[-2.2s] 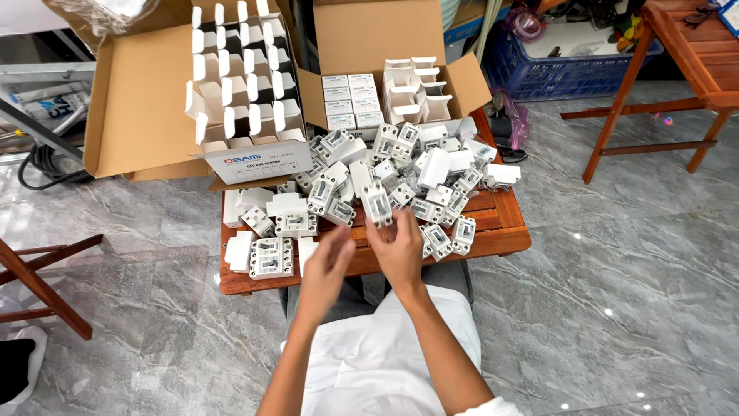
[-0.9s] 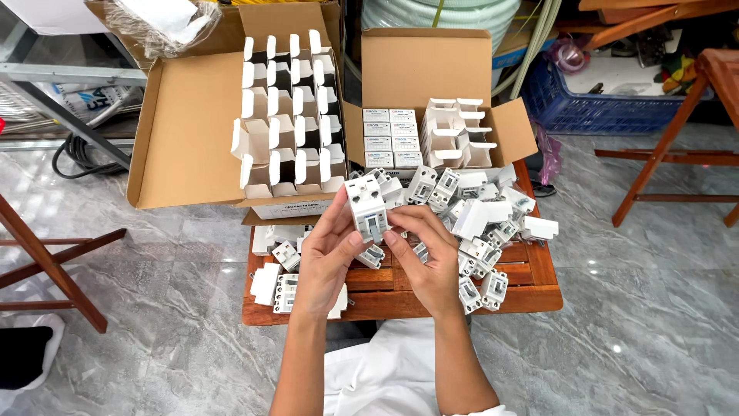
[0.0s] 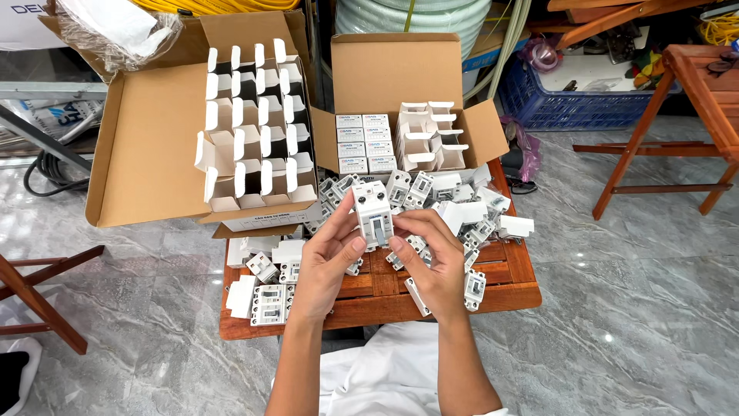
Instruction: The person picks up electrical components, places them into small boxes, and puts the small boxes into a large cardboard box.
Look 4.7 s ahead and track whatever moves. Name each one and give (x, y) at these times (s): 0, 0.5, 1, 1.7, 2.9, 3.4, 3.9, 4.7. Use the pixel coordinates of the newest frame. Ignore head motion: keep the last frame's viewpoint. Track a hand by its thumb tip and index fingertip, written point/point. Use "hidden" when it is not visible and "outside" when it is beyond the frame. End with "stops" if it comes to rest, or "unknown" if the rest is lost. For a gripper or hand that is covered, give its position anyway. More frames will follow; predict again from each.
white circuit breaker: (373, 214) (379, 222) (372, 222) (382, 238) (371, 231) (367, 230) (360, 216) (369, 219)
left hand: (362, 240)/(350, 192) (366, 240)/(360, 201) (359, 235)/(361, 203) (362, 238)/(371, 209) (349, 230)/(359, 201) (346, 231)/(356, 205) (348, 227)/(349, 200) (354, 238)/(351, 207)
right hand: (394, 237)/(392, 218) (392, 237)/(395, 207) (393, 237)/(388, 200) (384, 240)/(387, 223) (365, 262)/(368, 223) (363, 262)/(374, 216) (376, 238)/(378, 204) (392, 233)/(389, 197)

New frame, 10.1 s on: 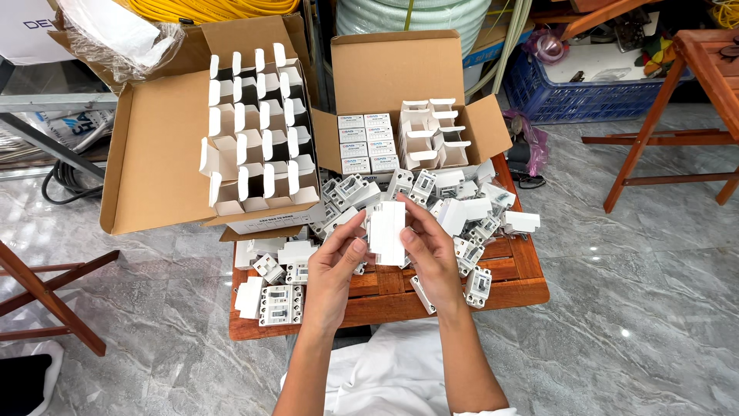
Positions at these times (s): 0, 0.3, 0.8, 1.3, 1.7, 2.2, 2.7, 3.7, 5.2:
white circuit breaker: (386, 232) (391, 237) (382, 236) (383, 234) (385, 234) (385, 233) (390, 232) (391, 226) (448, 218)
left hand: (361, 241)/(359, 214) (368, 244)/(370, 221) (355, 232)/(364, 235) (354, 228)/(365, 243) (360, 229)/(367, 243) (364, 233)/(365, 232) (389, 248)/(373, 219) (385, 250)/(380, 233) (419, 235)/(431, 218)
right hand: (406, 232)/(401, 197) (416, 225)/(400, 206) (404, 223)/(377, 219) (401, 216)/(382, 239) (401, 213)/(383, 236) (400, 218)/(379, 220) (405, 220)/(390, 208) (415, 219)/(393, 205) (441, 222)/(447, 204)

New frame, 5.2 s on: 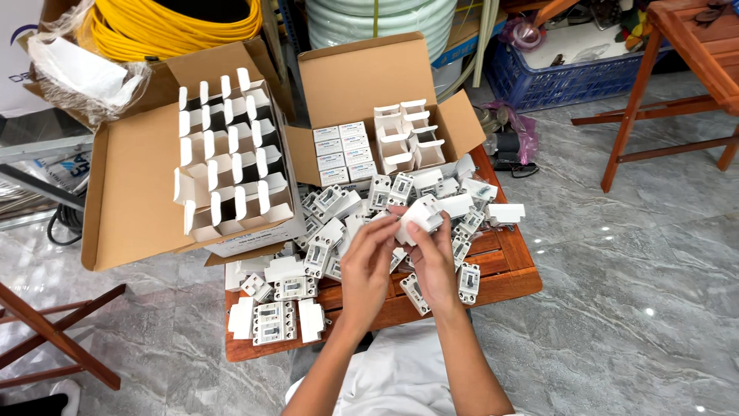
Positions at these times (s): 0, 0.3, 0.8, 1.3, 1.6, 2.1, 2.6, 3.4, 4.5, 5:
white circuit breaker: (419, 220) (453, 223) (497, 221) (501, 226) (490, 228) (395, 265) (369, 290) (360, 303) stops
small white cardboard box: (387, 117) (387, 117) (380, 111) (382, 100) (373, 89) (379, 233) (358, 302) (358, 309) (365, 305) (363, 301)
left hand: (392, 239)/(400, 222) (390, 151)/(385, 140) (388, 104)/(377, 109) (380, 89)/(375, 90) (385, 88)/(368, 72) (363, 250)/(373, 219) (362, 302)/(366, 275) (352, 318)/(357, 284) (369, 325)/(364, 295) (368, 321)/(362, 292)
right hand: (413, 224)/(420, 206) (459, 220)/(454, 210) (502, 216)/(494, 209) (506, 220)/(496, 213) (495, 225)/(484, 214) (405, 273)/(404, 239) (372, 294)/(371, 277) (358, 321)/(352, 293) (370, 321)/(369, 308) (365, 323)/(365, 302)

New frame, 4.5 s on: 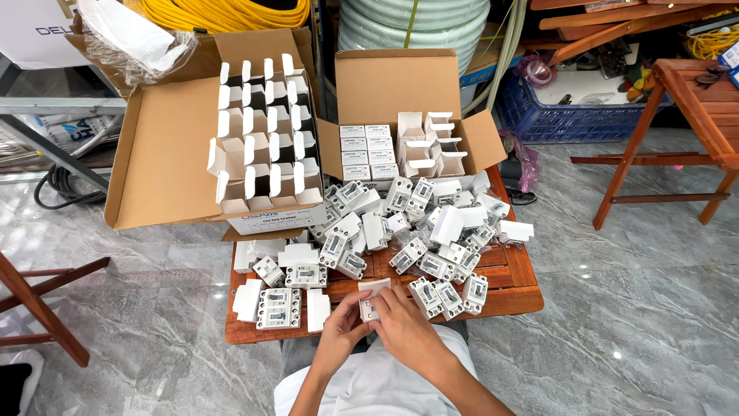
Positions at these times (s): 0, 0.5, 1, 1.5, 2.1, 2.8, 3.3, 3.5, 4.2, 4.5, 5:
white circuit breaker: (369, 309) (368, 305) (366, 299) (367, 297) (368, 298) (367, 297) (366, 297) (367, 297) (370, 292) hidden hidden
small white cardboard box: (373, 303) (372, 298) (372, 294) stops
small clear plastic bag of screws: hidden hidden hidden (426, 218) (435, 218) (403, 267) (381, 292) (380, 294) hidden hidden hidden
left hand: (373, 324)/(371, 293) (372, 320)/(369, 291) (369, 315)/(367, 286) (369, 312)/(363, 280) (369, 313)/(363, 283) (369, 311)/(362, 281) (371, 312)/(363, 281) (370, 312)/(363, 281) (368, 310)/(354, 281) (366, 307)/(367, 290) (363, 307)/(356, 286)
right hand: (375, 320)/(376, 307) (371, 321)/(373, 300) (368, 316)/(371, 296) (427, 231)/(416, 224) (439, 216)/(443, 218) (401, 264)/(400, 265) (388, 289)/(377, 280) (386, 290)/(381, 290) (375, 304)/(385, 290) (387, 300)/(387, 280) (382, 302)/(388, 290)

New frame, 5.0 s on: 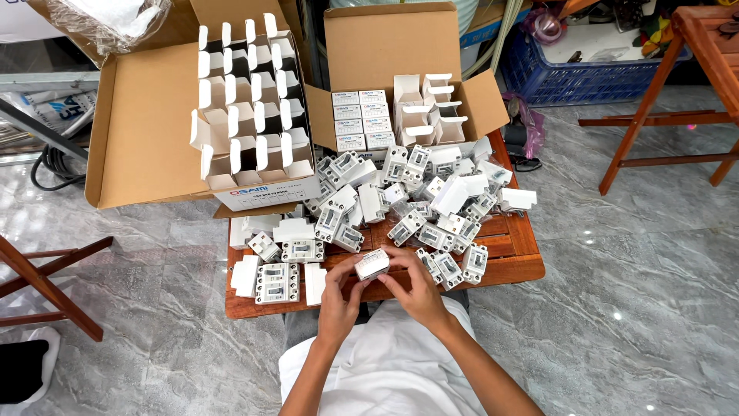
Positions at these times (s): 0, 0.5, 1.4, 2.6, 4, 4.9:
small white cardboard box: (372, 265) (371, 265) (372, 271) (473, 89) (377, 84) (406, 84)
left hand: (363, 282)/(355, 263) (365, 276)/(368, 265) (366, 283)/(365, 257) (421, 108)/(412, 107) (419, 115)/(410, 104) (415, 112)/(395, 97)
right hand: (382, 277)/(387, 265) (380, 265)/(377, 261) (375, 277)/(365, 254) (470, 102)/(494, 78) (393, 78)/(405, 72) (432, 82)/(429, 62)

